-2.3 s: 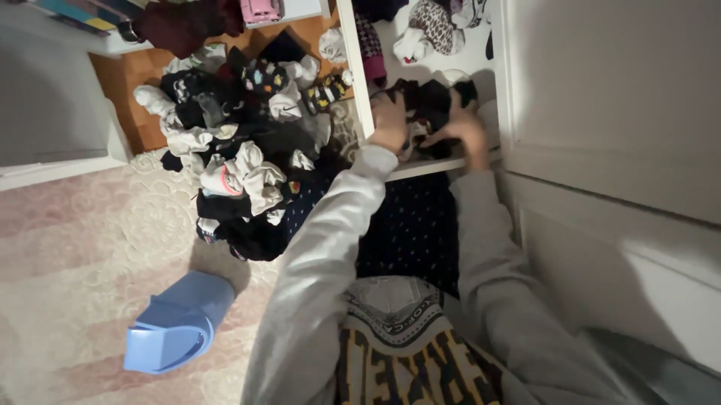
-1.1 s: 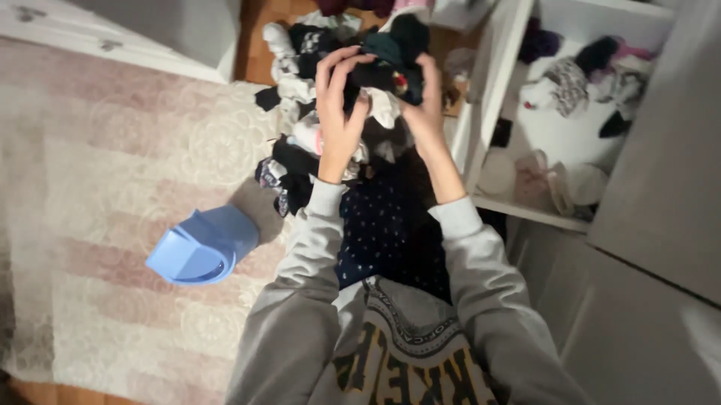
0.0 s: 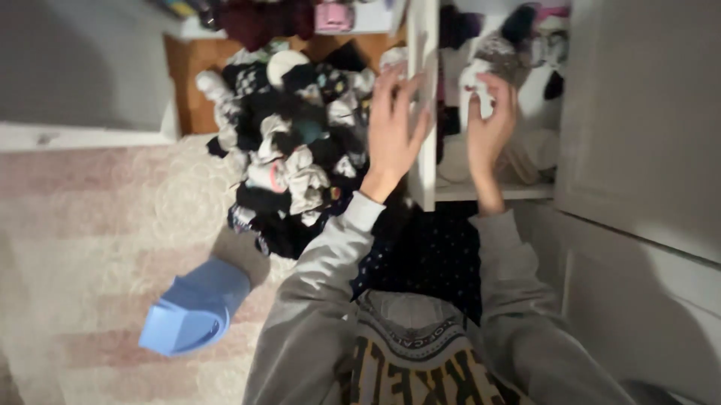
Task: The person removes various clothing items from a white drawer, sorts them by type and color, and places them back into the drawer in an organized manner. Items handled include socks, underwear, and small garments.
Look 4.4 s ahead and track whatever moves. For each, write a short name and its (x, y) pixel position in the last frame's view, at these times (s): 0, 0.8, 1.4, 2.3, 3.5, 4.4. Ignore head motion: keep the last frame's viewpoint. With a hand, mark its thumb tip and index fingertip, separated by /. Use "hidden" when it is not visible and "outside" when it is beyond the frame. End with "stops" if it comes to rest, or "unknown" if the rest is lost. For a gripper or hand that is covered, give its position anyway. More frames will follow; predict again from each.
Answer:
bunch of leopard-print, purple and white socks: (496, 58) (498, 26) (460, 102) (286, 132) (294, 158) (294, 158)
bunch of pink and black socks: (534, 20) (534, 20) (534, 20) (534, 20) (464, 67) (487, 97)
left hand: (427, 109)/(419, 78) (467, 36)/(469, 1) (455, 85)/(457, 65) (248, 146)/(244, 119) (441, 91)/(481, 68) (494, 88)/(504, 81)
right hand: (474, 102)/(480, 77) (500, 22)/outside (461, 81)/(474, 67) (282, 136)/(289, 109) (480, 154)/(493, 143) (491, 105)/(506, 96)

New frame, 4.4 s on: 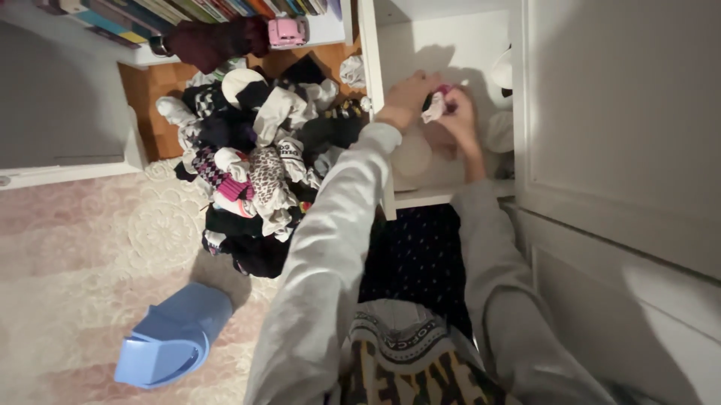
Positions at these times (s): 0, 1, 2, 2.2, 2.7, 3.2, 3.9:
bunch of pink and black socks: (437, 104) (224, 157) (220, 143) (213, 142) (204, 129) (211, 98) (211, 98)
left hand: (430, 96)/(439, 88) (244, 222)/(204, 176) (223, 166)/(216, 161) (216, 167)/(206, 157) (206, 161)/(200, 151) (289, 188)/(278, 155) (438, 103)/(465, 64)
right hand: (432, 112)/(444, 102) (201, 186)/(180, 165) (229, 177)/(212, 147) (222, 177)/(207, 146) (217, 162)/(208, 133) (284, 190)/(282, 178) (488, 41)/(486, 37)

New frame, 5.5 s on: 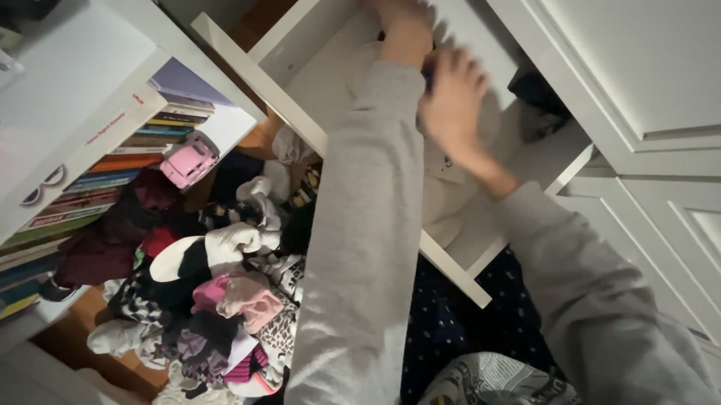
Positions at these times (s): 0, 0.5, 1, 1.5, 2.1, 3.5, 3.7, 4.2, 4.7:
bunch of black, white and red-striped socks: hidden hidden hidden outside (424, 4) (388, 60) (378, 70) (384, 73) (347, 173)
right hand: (430, 86)/(445, 54) (463, 0)/(481, 17) outside outside (426, 10)/outside (430, 132)/(443, 56) (419, 138)/(430, 42) (405, 92)/(395, 19) (386, 187)/(366, 95)

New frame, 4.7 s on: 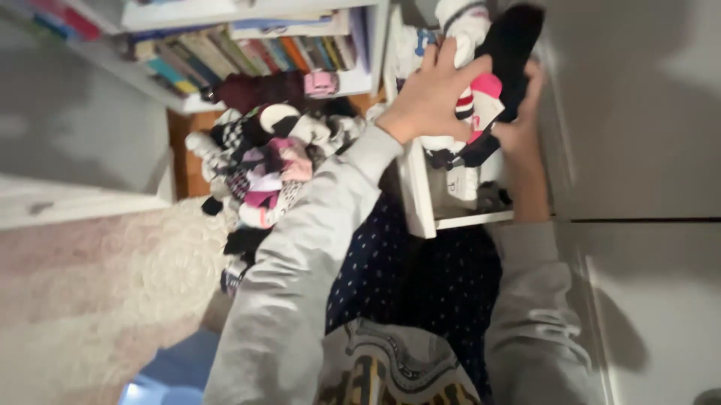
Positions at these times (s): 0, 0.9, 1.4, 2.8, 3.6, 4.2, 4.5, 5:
bunch of black, white and red-striped socks: (475, 90) (244, 233) (227, 241) stops
small grey patterned sock ball: hidden (209, 238) (165, 254) stops
white CK card: (462, 182) (462, 182) (462, 182) (441, 199) (313, 198) (253, 224) (236, 203) (209, 167)
round white pad: hidden hidden hidden (442, 209) (355, 190) (287, 202) (278, 195) (282, 190)
left hand: (458, 133)/(485, 67) (241, 252)/(221, 225) (231, 251)/(209, 222) (437, 179)/(441, 178) (295, 194)/(286, 170) (227, 229)/(228, 228) (210, 225)/(184, 222) (369, 149)/(361, 125)
right hand: (479, 124)/(518, 63) (245, 240)/(241, 202) (259, 232)/(255, 202) (456, 190)/(456, 175) (311, 176)/(320, 174) (269, 188)/(256, 192) (261, 185)/(277, 185) (439, 105)/(435, 98)

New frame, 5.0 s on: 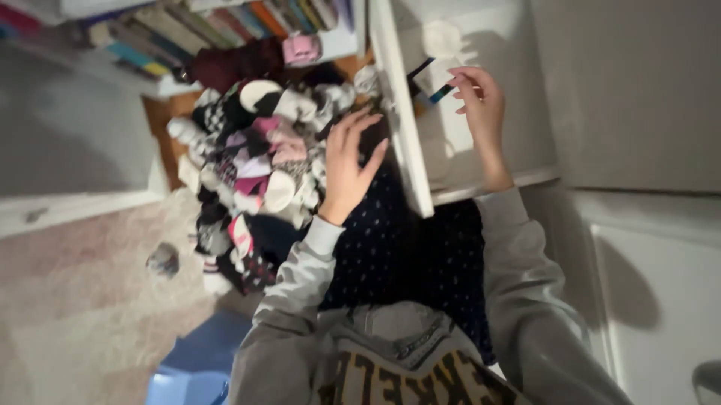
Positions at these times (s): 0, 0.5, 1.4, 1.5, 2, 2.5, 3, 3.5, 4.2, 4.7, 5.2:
colourful striped socks with label: (433, 81) (464, 57) (441, 50) (445, 50) (479, 47) (474, 51) (315, 130) (248, 203) stops
round white pad: (442, 39) (442, 39) hidden hidden hidden (426, 53) (297, 165) (246, 226) (231, 238) (265, 181) (269, 172)
small stack of round white pads: (437, 163) (437, 163) (433, 147) (432, 149) (448, 169) (450, 160) (467, 91) (311, 145) (297, 162) (282, 161) (284, 156)
left hand: (384, 144)/(374, 118) (460, 58)/(454, 24) (414, 38)/(408, 40) (425, 37)/(412, 31) (474, 38)/(465, 32) (458, 54)/outside (306, 150)/(289, 105) (237, 208)/(226, 200) (213, 248)/(201, 239) (243, 200)/(236, 181) (273, 197)/(252, 180)
right hand: (456, 81)/(451, 73) (465, 21)/outside (460, 139)/(440, 112) (455, 141)/(438, 117) (467, 156)/(451, 137) (472, 153)/(454, 163) (455, 105)/(470, 70) (287, 161)/(307, 141) (284, 177)/(294, 157) (260, 218)/(248, 184) (280, 200)/(264, 176)

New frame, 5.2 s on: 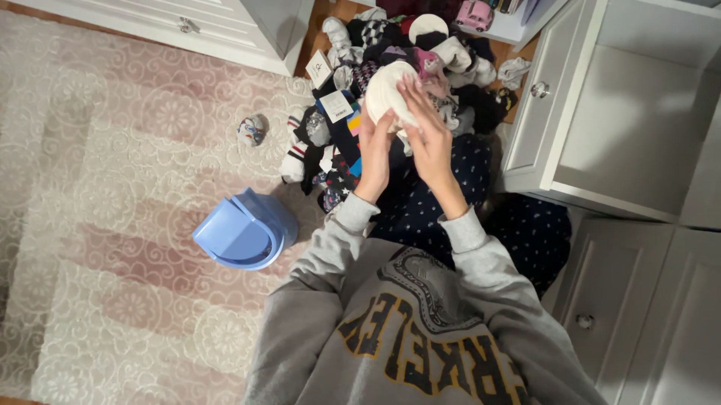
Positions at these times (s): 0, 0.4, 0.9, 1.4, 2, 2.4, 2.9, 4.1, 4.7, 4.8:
round white pad: (429, 30) (429, 30) (429, 30) (429, 30) (429, 30) (429, 30) (417, 21) (423, 56) (388, 108) (381, 112)
round white pad: (415, 109) (415, 109) (415, 109) (415, 111) (381, 116) (373, 118) (373, 107) (383, 117) (381, 112) (375, 114)
round white pad: (390, 94) (387, 105) (372, 118) (359, 137) (376, 120) (372, 118) (372, 108) (382, 117) (381, 112) (375, 114)
small stack of round white pads: (393, 92) (419, 100) (375, 117) (360, 136) (377, 119) (373, 118) (373, 108) (383, 117) (381, 112) (375, 114)
left hand: (390, 117)/(377, 91) (388, 111)/(370, 92) (373, 113)/(350, 101) (357, 135)/(341, 129) (368, 130)/(357, 110) (364, 109)/(351, 107) (368, 111)/(362, 97) (383, 114)/(367, 107) (366, 107)/(357, 92) (380, 108)/(359, 90)
right hand: (404, 122)/(405, 91) (442, 93)/(444, 85) (432, 97)/(438, 92) (418, 112)/(427, 106) (381, 125)/(377, 110) (412, 54)/(416, 36) (421, 24)/(420, 20) (434, 67)/(433, 45) (383, 127)/(380, 103) (388, 126)/(386, 106)

